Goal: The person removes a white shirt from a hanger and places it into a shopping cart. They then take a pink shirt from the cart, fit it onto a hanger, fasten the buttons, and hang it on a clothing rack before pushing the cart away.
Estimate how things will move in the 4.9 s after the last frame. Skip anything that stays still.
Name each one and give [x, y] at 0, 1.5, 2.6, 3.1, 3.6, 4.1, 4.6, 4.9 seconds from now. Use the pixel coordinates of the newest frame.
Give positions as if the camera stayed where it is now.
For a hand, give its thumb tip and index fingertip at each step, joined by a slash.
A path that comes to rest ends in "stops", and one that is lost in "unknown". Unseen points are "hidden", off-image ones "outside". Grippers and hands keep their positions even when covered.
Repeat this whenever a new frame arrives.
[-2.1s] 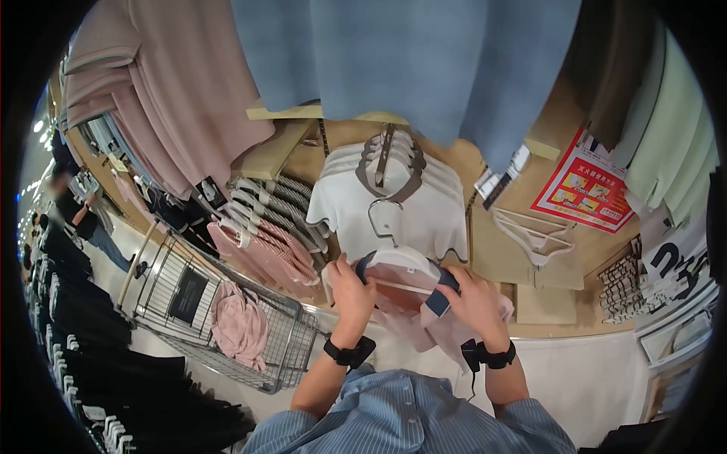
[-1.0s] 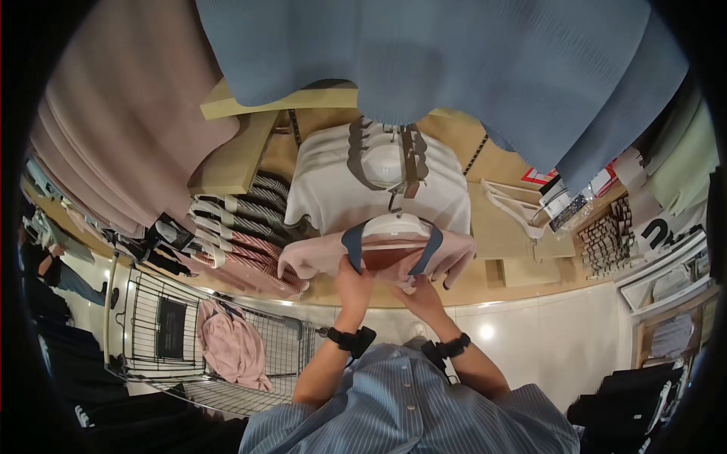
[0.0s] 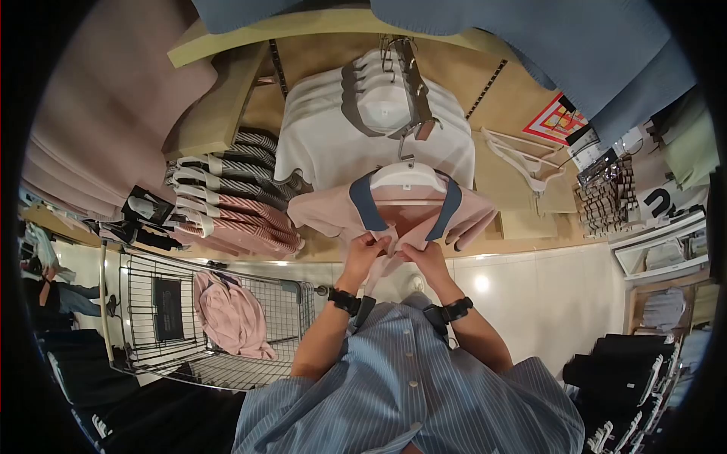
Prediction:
pink polo shirt with navy collar: [389, 227] [382, 223] [389, 221] [388, 222] [385, 221] [383, 217] [381, 210] [384, 210]
left hand: [388, 240]/[387, 240] [385, 239]/[375, 236] [392, 233]/[392, 242] [392, 234]/[390, 243] [394, 237]/[390, 240] [394, 236]/[385, 239] [401, 228]/[403, 207] [393, 220]/[384, 219]
right hand: [405, 245]/[404, 247] [400, 239]/[400, 242] [405, 240]/[404, 249] [402, 238]/[401, 246] [399, 237]/[397, 241] [412, 234]/[407, 242] [417, 235]/[416, 236] [420, 234]/[420, 232]

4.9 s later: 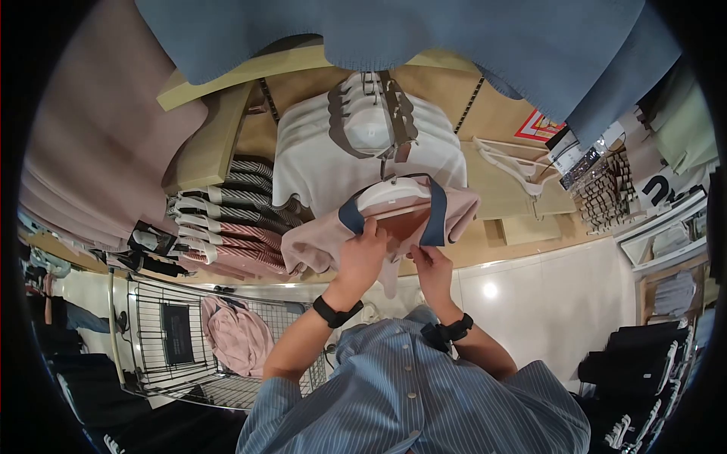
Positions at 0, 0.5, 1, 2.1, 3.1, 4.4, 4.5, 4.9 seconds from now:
pink polo shirt with navy collar: [377, 229] [384, 232] [384, 231] [351, 237] [354, 186] [368, 195] stops
white plastic hanger: [393, 188] [396, 192] [397, 193] [381, 197] [377, 123] stops
left hand: [386, 239]/[377, 238] [399, 232]/[395, 239] [401, 230]/[393, 238] [385, 249]/[379, 245] [332, 288]/[324, 278] [427, 334]/[422, 331] [425, 339]/[420, 337] [426, 356]/[419, 354]
right hand: [414, 250]/[414, 248] [409, 247]/[411, 239] [409, 253]/[410, 245] [410, 221]/[419, 191] [395, 140]/[410, 131] [537, 226]/[550, 220] [535, 220]/[547, 210] [533, 206]/[535, 211]

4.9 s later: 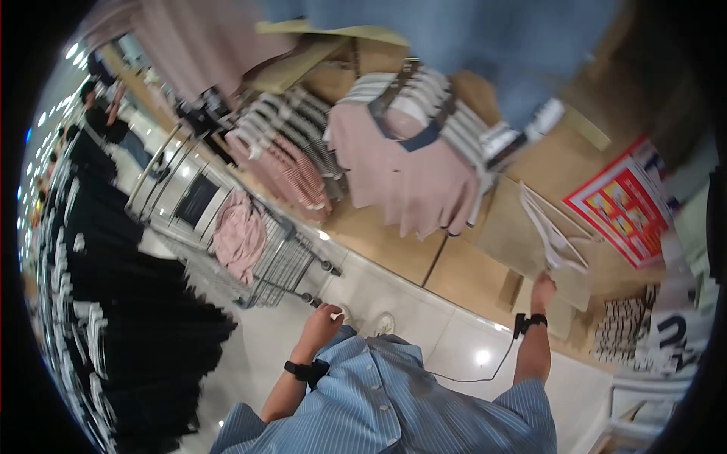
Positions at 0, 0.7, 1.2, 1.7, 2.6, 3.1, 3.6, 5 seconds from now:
pink polo shirt with navy collar: [240, 234] [240, 234] [240, 234] [240, 234] [240, 234] [242, 231] [241, 231] [87, 179]
white plastic hanger: [551, 250] [497, 307] [256, 316] [228, 278] [238, 282] [225, 295] [219, 294] [270, 355]
left hand: [343, 317]/[340, 314] [283, 318]/[275, 304] [226, 312]/[217, 304] [201, 282]/[196, 279] [218, 253]/[222, 246] [236, 249]/[239, 251] [234, 242]/[236, 244] [48, 214]/[50, 187]
right hand: [542, 274]/[542, 280] [502, 314]/[506, 325] [242, 324]/[250, 320] [210, 282]/[214, 271] [222, 281]/[232, 280] [212, 295]/[222, 295] [209, 296]/[219, 294] [249, 362]/[259, 358]

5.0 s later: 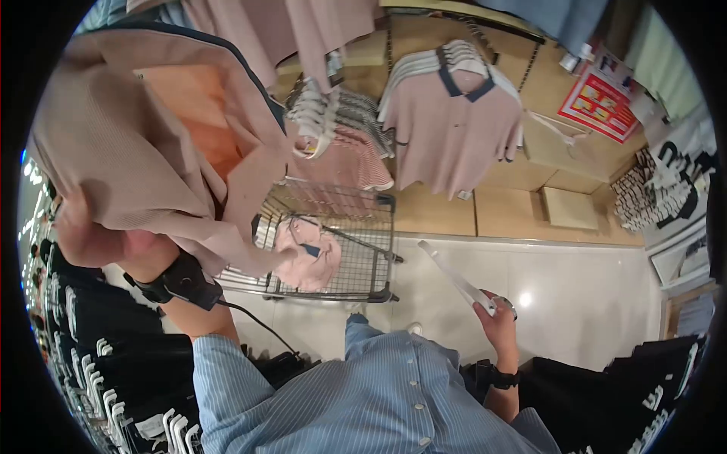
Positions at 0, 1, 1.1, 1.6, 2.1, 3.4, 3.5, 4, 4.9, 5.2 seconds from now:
pink polo shirt with navy collar: [165, 153] [507, 262] [505, 250] [498, 272] [514, 286] [470, 305] [487, 304] [507, 310] [515, 227] [490, 167]
white plastic hanger: [477, 295] [566, 361] [556, 349] [552, 345] [543, 336] [494, 265] [488, 268] [525, 283] [536, 170] [507, 123]
left hand: [77, 210]/[88, 142] [532, 218]/[534, 199] [540, 249]/[549, 228] [535, 305]/[547, 285] [510, 338]/[516, 324] [470, 277]/[473, 239] [464, 279]/[468, 245] [511, 295]/[517, 265] [496, 186]/[487, 172] [472, 139]/[465, 129]
right hand: [478, 305]/[484, 294] [565, 373]/[572, 356] [550, 362]/[558, 346] [545, 351]/[560, 333] [532, 330]/[550, 319] [576, 300]/[576, 291] [587, 300]/[593, 290] [578, 333]/[598, 312] [568, 221]/[578, 206] [541, 162]/[548, 150]

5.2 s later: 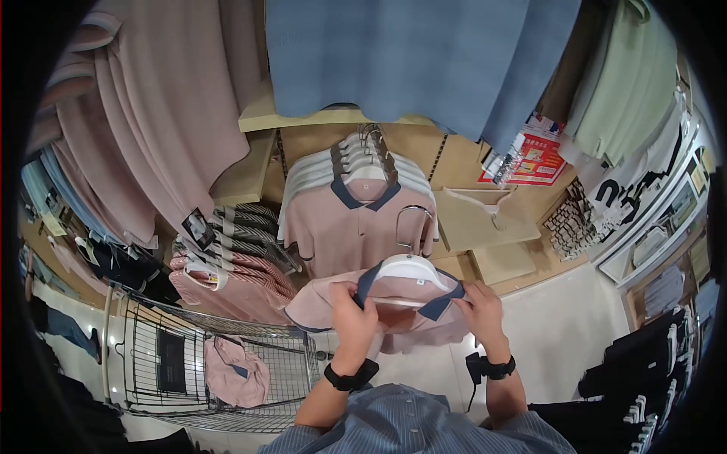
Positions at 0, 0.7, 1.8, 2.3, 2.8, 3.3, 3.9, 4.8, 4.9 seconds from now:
pink polo shirt with navy collar: [392, 318] [387, 263] [365, 269] [370, 265] [371, 261] stops
white plastic hanger: [408, 267] [387, 220] stops
left hand: [366, 298]/[355, 289] [364, 259]/[355, 250] [373, 287]/[369, 283] [379, 289]/[379, 292] [382, 283]/[379, 293] [378, 285]/[378, 287] [384, 269]/[361, 267] [383, 271]/[381, 269] [385, 271]/[382, 268]
right hand: [454, 302]/[463, 285] [425, 242]/[428, 231] [389, 288]/[386, 283] [389, 290]/[389, 291] [387, 288]/[389, 288] [386, 285]/[387, 285] [394, 281]/[394, 281] [393, 275]/[392, 273] [393, 275]/[392, 272]

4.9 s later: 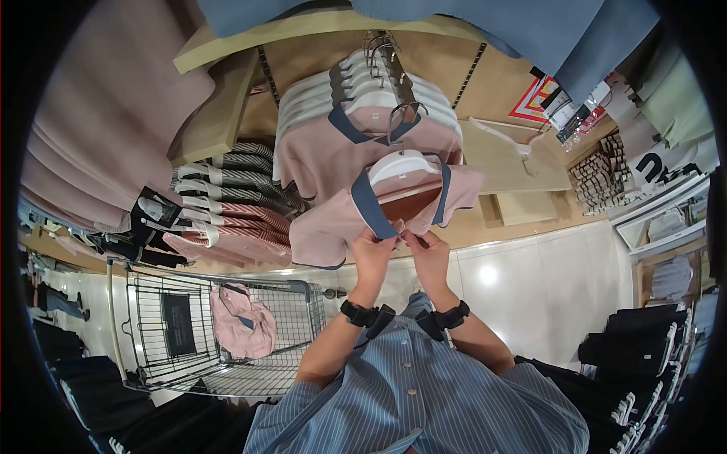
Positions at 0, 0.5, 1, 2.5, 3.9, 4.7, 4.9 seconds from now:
pink polo shirt with navy collar: [383, 213] [383, 218] [385, 210] [387, 233] [371, 209] [368, 171] [366, 173]
white plastic hanger: [402, 163] [400, 164] [397, 160] [400, 173] [390, 163] [373, 126] [372, 119]
left hand: [398, 229]/[394, 225] [400, 232]/[391, 231] [387, 223]/[380, 220] [400, 235]/[399, 231] [389, 231]/[388, 217] [379, 288]/[371, 283] [376, 318]/[368, 316]
right hand: [407, 234]/[406, 230] [407, 232]/[407, 227] [418, 232]/[418, 224] [420, 244]/[418, 234] [421, 189]/[432, 173] [412, 136]/[418, 123] [424, 138]/[425, 126]

